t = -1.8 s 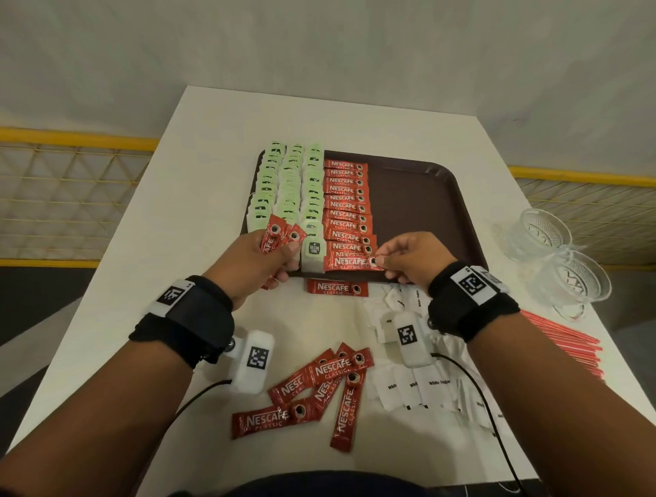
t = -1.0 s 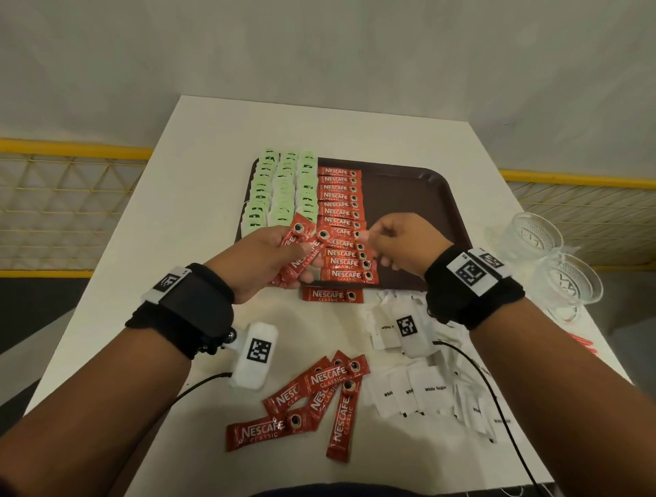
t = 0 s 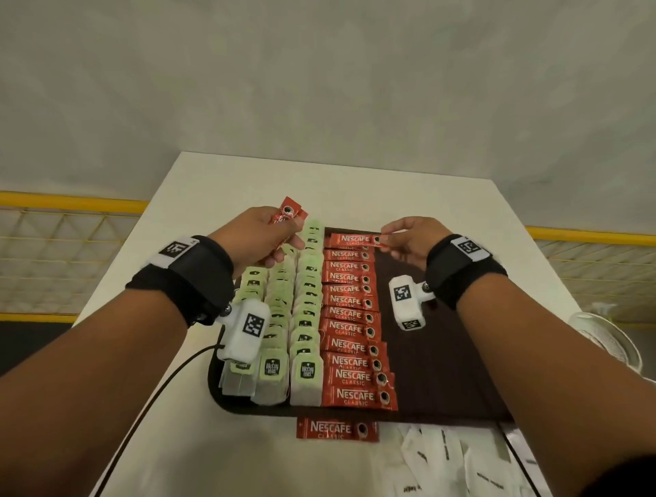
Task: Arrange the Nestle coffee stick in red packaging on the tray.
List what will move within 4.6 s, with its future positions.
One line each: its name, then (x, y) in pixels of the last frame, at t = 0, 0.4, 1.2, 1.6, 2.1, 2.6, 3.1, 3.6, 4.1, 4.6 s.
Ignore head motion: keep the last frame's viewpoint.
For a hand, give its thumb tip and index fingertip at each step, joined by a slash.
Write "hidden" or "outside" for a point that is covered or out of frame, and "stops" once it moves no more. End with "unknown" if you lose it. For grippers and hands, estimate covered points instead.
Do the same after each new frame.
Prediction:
red Nescafe coffee stick: (286, 215) (287, 249) (291, 229) (295, 246) (328, 255) (351, 264) stops
red Nescafe coffee stick: (337, 429) (337, 429) (337, 429) (337, 429) (337, 429) (337, 429) (337, 429) (321, 469) (334, 481) (372, 467)
left hand: (303, 216)/(301, 227) (292, 241)/(297, 243) (294, 226)/(302, 233) (292, 238)/(306, 247) (322, 248)/(325, 256) (313, 241)/(311, 246) (315, 303)/(309, 313) (287, 462)/(282, 464) outside outside
right hand: (384, 243)/(383, 234) (372, 245)/(378, 239) (380, 240)/(377, 241) (369, 260)/(374, 253) (346, 248)/(346, 248) (378, 267)/(375, 272) (362, 317)/(368, 317) (337, 477)/(331, 462) (343, 491)/(339, 462) (396, 486)/(410, 491)

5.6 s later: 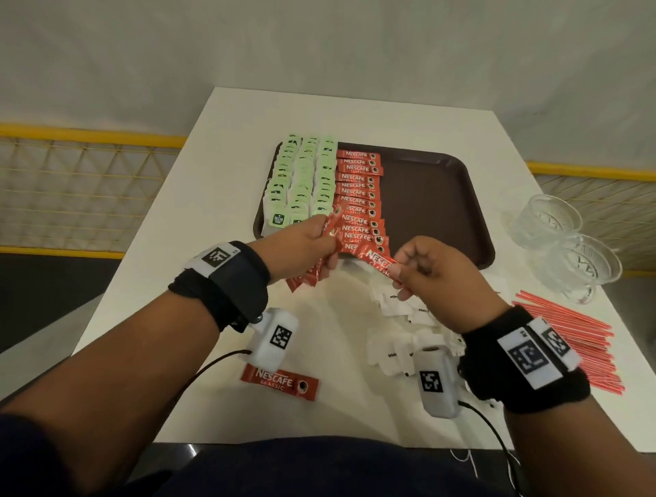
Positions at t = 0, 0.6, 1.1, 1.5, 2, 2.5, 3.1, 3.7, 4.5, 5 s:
red Nescafe coffee stick: (379, 260) (364, 228) (373, 167) (358, 176) stops
red Nescafe coffee stick: (316, 261) (318, 203) (307, 184) (304, 176) (328, 173) (354, 166) (361, 182) stops
red Nescafe coffee stick: (305, 271) (312, 208) (304, 190) (300, 184) (315, 163) (311, 166) (303, 180) (328, 176) (368, 183) (358, 190)
red Nescafe coffee stick: (312, 273) hidden hidden hidden hidden hidden hidden hidden (296, 189) (306, 194)
red Nescafe coffee stick: (328, 231) (316, 194) (310, 164) (311, 159) (312, 154) (315, 142) (308, 155) (330, 156) (307, 149) (311, 156)
left hand: (338, 243)/(337, 247) (346, 209)/(346, 211) (324, 165)/(323, 172) (313, 165)/(320, 165) (330, 162)/(330, 162) (329, 139)/(333, 153) (318, 155)/(322, 168) (340, 162)/(339, 169) (314, 157)/(319, 168) (315, 172)/(327, 170)
right hand: (391, 265)/(397, 268) (387, 236)/(381, 238) (391, 169)/(394, 173) (369, 173)/(380, 183) (355, 145)/(359, 160) (373, 171)/(370, 170) (375, 179)/(382, 181) (349, 164)/(349, 162) (388, 184)/(385, 188) (373, 187)/(387, 194)

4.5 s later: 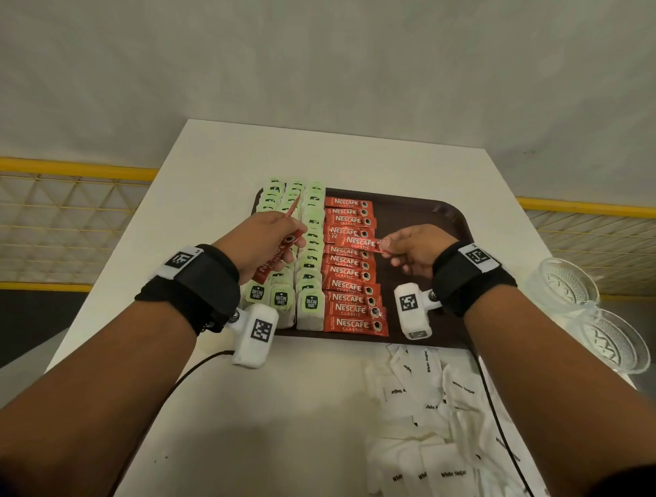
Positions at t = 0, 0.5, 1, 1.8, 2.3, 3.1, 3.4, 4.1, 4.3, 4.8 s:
red Nescafe coffee stick: (361, 244) (350, 250) stops
red Nescafe coffee stick: (279, 256) (290, 262) (326, 256) (351, 266) stops
red Nescafe coffee stick: (291, 211) (296, 220) (313, 219) (299, 257) (332, 278) (351, 284) (344, 304) (344, 304) (344, 304) hidden
red Nescafe coffee stick: outside outside outside outside outside outside outside (278, 440) (302, 368) (350, 290)
left hand: (300, 222)/(305, 231) (301, 239)/(314, 234) (326, 235)/(329, 235) (295, 259)/(298, 270) (320, 279)/(317, 271) (289, 296)/(291, 300) (271, 331)/(270, 337) (265, 435)/(265, 420) (277, 366)/(280, 367) (290, 278)/(306, 291)
right hand: (384, 245)/(380, 249) (367, 247)/(383, 255) (352, 251)/(352, 244) (370, 267)/(384, 265) (353, 272)/(352, 270) (371, 272)/(381, 285) (329, 355)/(350, 355) (281, 471)/(298, 451) (328, 381)/(331, 377) (379, 298)/(375, 294)

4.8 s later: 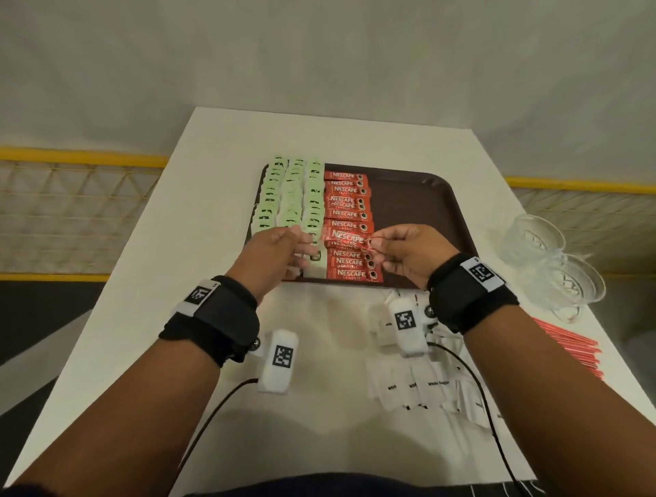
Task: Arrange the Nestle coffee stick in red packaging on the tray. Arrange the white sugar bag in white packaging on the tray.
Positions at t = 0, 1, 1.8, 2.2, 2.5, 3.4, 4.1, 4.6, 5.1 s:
red Nescafe coffee stick: (348, 238) (350, 237) (357, 241) (361, 243) (361, 243) (361, 243) hidden hidden hidden
white sugar packet: hidden hidden hidden (482, 361) (475, 362) (510, 347) (395, 209) (389, 179) (377, 180)
white sugar packet: hidden hidden hidden hidden hidden (480, 332) (367, 198) (330, 156) (332, 169)
white sugar packet: hidden hidden hidden hidden hidden (484, 334) (366, 193) (329, 150) (331, 162)
white sugar packet: hidden hidden hidden hidden hidden (479, 331) (362, 189) (325, 145) (327, 157)
left hand: (297, 227)/(311, 240) (250, 260)/(241, 248) (401, 276)/(389, 271) (479, 366)/(444, 351) (474, 373)/(442, 347) (494, 357)/(481, 333) (381, 205)/(381, 186) (339, 154)/(336, 145) (341, 166)/(341, 156)
right hand: (373, 244)/(370, 242) (365, 235)/(379, 245) (491, 332)/(494, 326) (477, 378)/(478, 348) (473, 382)/(472, 342) (494, 371)/(504, 345) (392, 214)/(397, 207) (393, 181)/(396, 181) (379, 181)/(395, 178)

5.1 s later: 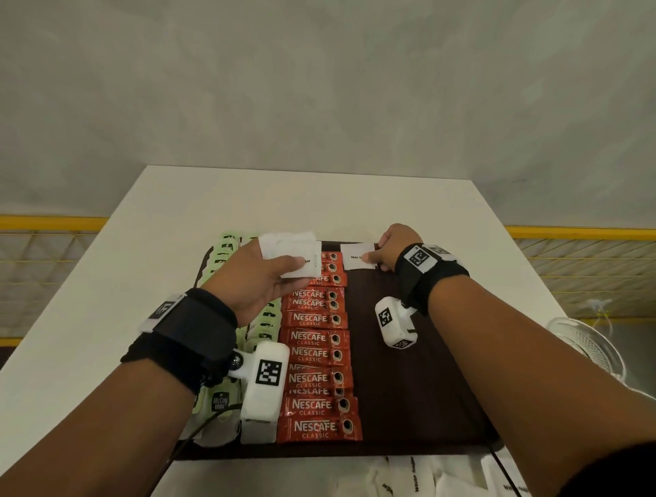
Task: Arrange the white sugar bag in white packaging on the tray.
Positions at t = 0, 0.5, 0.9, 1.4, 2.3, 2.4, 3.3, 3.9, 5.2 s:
white sugar packet: (294, 257) (329, 251) (366, 262) (360, 264) (361, 262) (360, 262) (357, 256) stops
white sugar packet: (290, 252) (313, 243) (302, 248) (299, 249) (298, 252) (299, 252) (364, 262) hidden (361, 269)
white sugar packet: (285, 246) (305, 239) (291, 241) (286, 243) (284, 244) (284, 245) (299, 252) (322, 262) (365, 283)
left hand: (303, 259)/(304, 241) (327, 250)/(326, 235) (303, 248)/(307, 239) (299, 249)/(302, 241) (297, 252)/(299, 242) (297, 252)/(299, 242) (305, 250)/(309, 243) (331, 264)/(328, 250) (319, 259)/(323, 258)
right hand: (361, 258)/(382, 251) (344, 255)/(351, 249) (378, 263)/(380, 261) (367, 259)/(376, 262) (367, 258)/(378, 258) (364, 255)/(376, 256) (372, 267)/(377, 265) (341, 260)/(348, 260) (379, 283)/(381, 281)

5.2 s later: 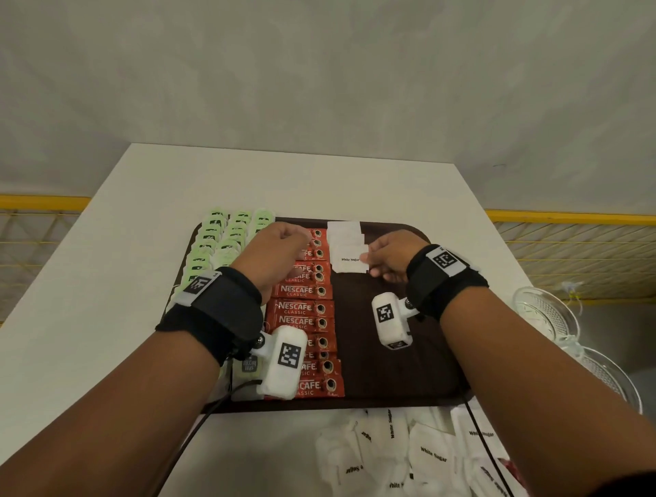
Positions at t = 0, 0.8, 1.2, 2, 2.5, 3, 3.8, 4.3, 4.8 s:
stack of white sugar packets: hidden hidden outside outside outside outside (327, 329) (287, 252) (289, 262)
white sugar packet: hidden hidden hidden outside outside outside (355, 333) (357, 266) (349, 264)
left hand: (306, 233)/(309, 232) (426, 462)/(415, 461) outside outside outside outside (333, 332)/(328, 306) (288, 250)/(285, 236) (288, 260)/(290, 247)
right hand: (363, 258)/(365, 257) outside/(461, 468) outside outside outside outside (367, 336)/(375, 321) (368, 269)/(375, 266) (357, 263)/(367, 269)

